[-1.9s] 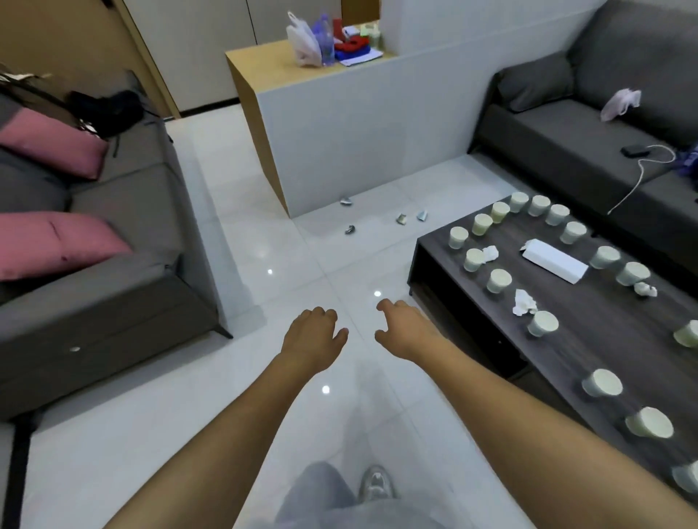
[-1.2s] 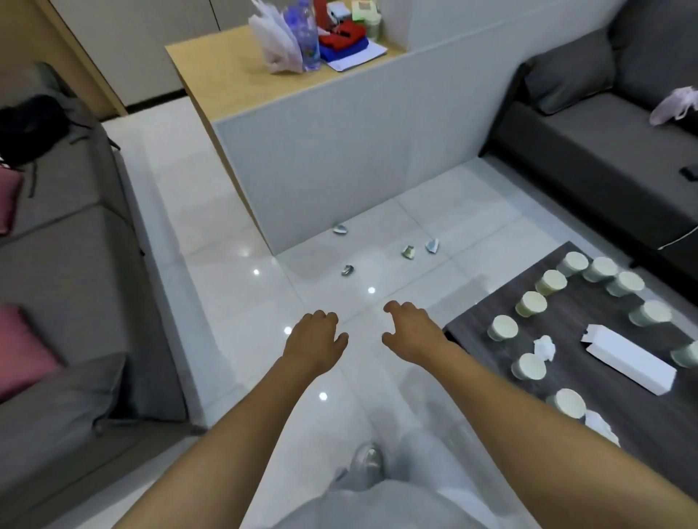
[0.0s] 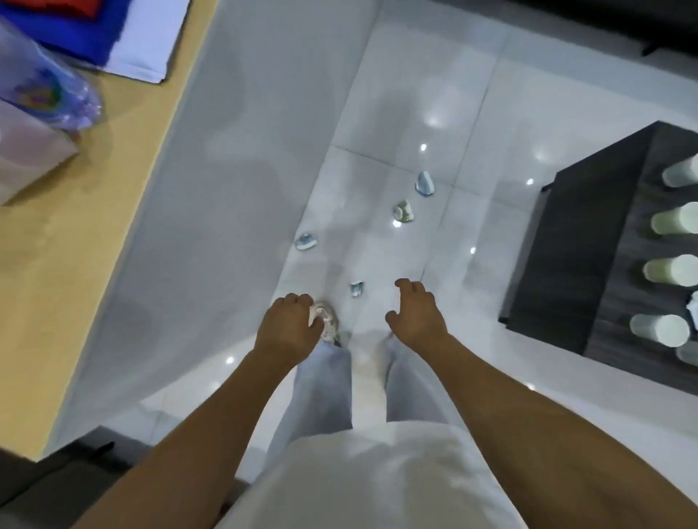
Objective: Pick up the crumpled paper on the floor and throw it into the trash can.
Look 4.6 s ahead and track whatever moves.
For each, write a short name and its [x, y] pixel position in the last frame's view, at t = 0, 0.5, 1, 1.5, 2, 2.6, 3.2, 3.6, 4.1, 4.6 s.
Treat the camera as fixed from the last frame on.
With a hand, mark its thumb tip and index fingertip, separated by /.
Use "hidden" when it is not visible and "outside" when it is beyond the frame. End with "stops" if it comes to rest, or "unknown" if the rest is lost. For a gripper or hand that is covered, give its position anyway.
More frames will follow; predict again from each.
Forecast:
small crumpled blue-white paper cup: [357, 289] [357, 289] [353, 290] [341, 281] [310, 272] [306, 275] [367, 263] [444, 332] outside outside
crushed blue-white paper cup: [305, 241] [305, 241] [305, 241] [305, 241] [305, 241] [309, 244] [381, 268] [470, 352] outside outside
left hand: [319, 312]/[308, 302] [327, 282]/[325, 270] [333, 293]/[333, 277] [342, 291]/[340, 272] [318, 276]/[308, 264] [311, 280]/[304, 264] [367, 273]/[370, 256] [434, 342]/[449, 323] outside outside
right hand: [395, 312]/[399, 283] [365, 283]/[367, 265] [356, 291]/[354, 285] [334, 286]/[336, 277] [322, 266]/[325, 256] [310, 253]/[304, 243] [388, 272]/[385, 256] [474, 366]/[485, 345] outside outside

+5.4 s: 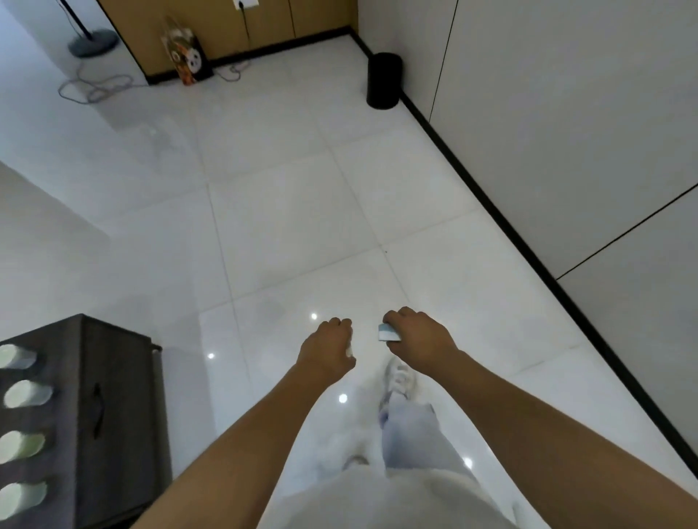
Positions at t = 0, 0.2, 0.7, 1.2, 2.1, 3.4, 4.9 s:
small crumpled blue-white paper cup: [349, 351] [366, 257] [365, 129] [363, 43] hidden hidden hidden
crushed blue-white paper cup: [388, 333] [400, 240] [397, 108] [387, 31] outside hidden hidden
left hand: [351, 351]/[348, 332] [367, 257]/[363, 243] [368, 130]/[363, 122] [365, 43]/[362, 37] outside [385, 35]/[384, 28] [333, 48]/[325, 56]
right hand: [390, 335]/[385, 320] [400, 245]/[397, 235] [395, 115]/[395, 111] [386, 37]/[386, 35] outside [395, 35]/[396, 34] [327, 40]/[316, 47]

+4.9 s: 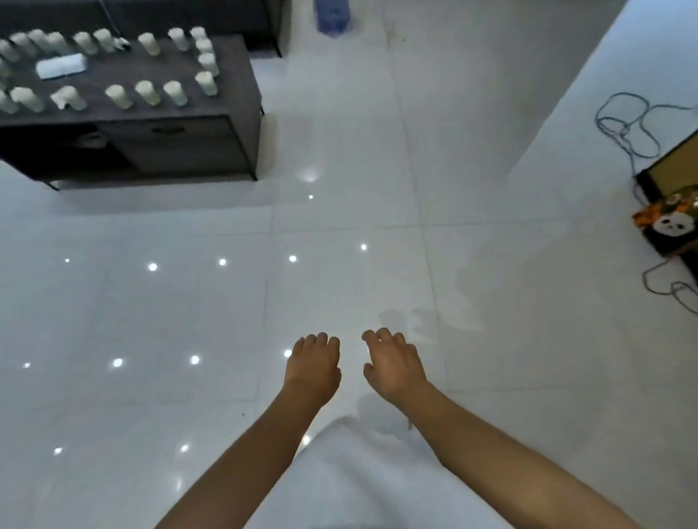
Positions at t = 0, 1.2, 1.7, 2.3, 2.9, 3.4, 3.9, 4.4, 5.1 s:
left hand: [336, 359]/[331, 341] outside outside outside outside outside outside outside outside
right hand: [368, 358]/[365, 333] [29, 158]/[23, 155] outside outside outside outside outside outside outside

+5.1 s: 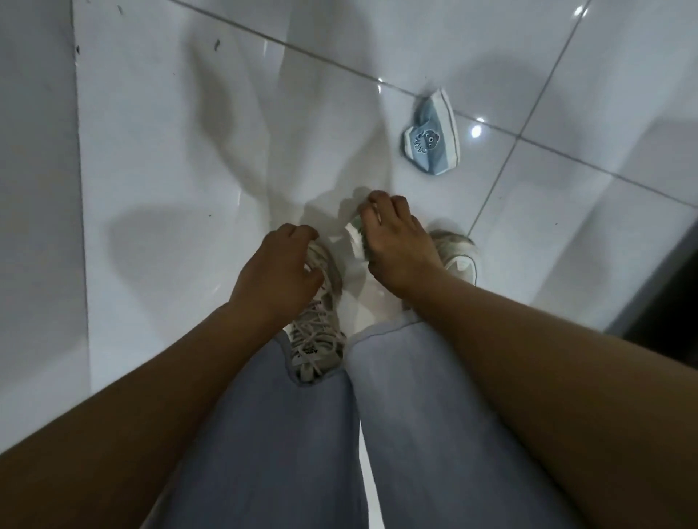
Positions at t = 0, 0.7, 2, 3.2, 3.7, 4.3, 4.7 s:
crumpled green-white paper cup: [358, 235] [369, 229] [347, 125] hidden hidden outside outside
flattened blue-white paper cup: [432, 134] [432, 134] [423, 137] hidden hidden outside outside
left hand: [319, 264]/[316, 226] [360, 260]/[361, 166] [348, 150]/[334, 113] unknown
right hand: [380, 249]/[364, 208] [373, 264]/[371, 191] [423, 177]/[413, 121] unknown

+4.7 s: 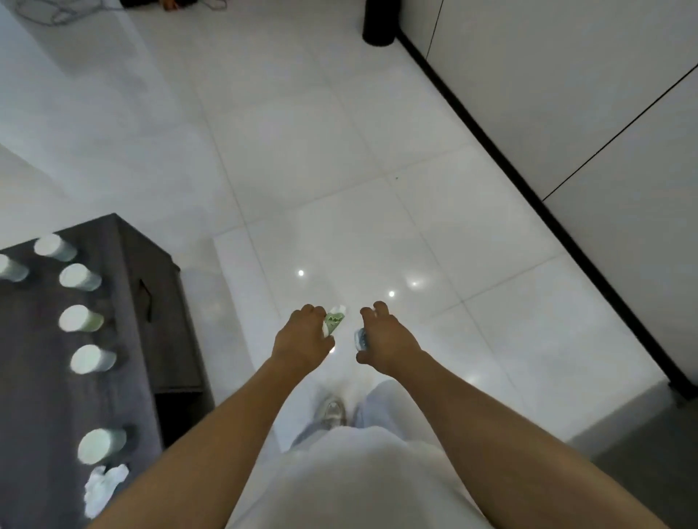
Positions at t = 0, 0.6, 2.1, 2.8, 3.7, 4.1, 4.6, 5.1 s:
crumpled green-white paper cup: [334, 321] [392, 101] outside outside outside outside hidden hidden
flattened blue-white paper cup: [361, 339] [415, 114] outside outside hidden hidden hidden hidden
left hand: [330, 334]/[322, 315] [390, 107]/[383, 100] outside outside outside outside outside outside
right hand: [360, 355]/[365, 319] [414, 128]/[416, 106] outside outside outside outside outside outside

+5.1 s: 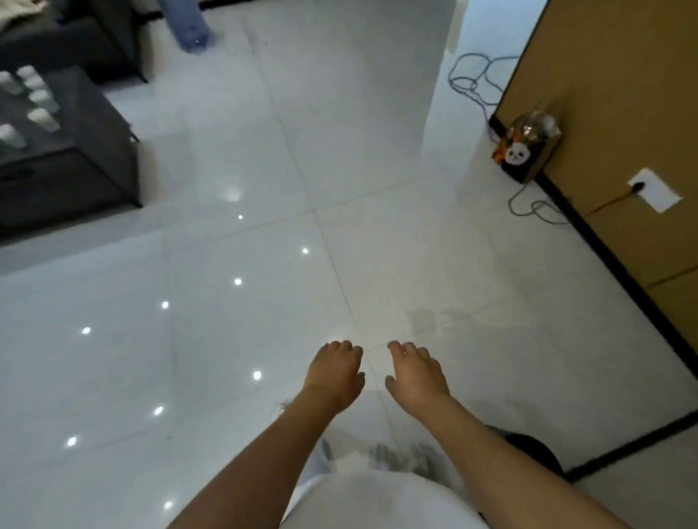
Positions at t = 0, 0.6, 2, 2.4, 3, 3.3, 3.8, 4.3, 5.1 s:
left hand: [362, 366]/[356, 352] [95, 338]/[95, 330] outside outside outside outside outside outside outside
right hand: [388, 371]/[390, 342] [129, 329]/[128, 311] outside outside outside outside outside outside outside

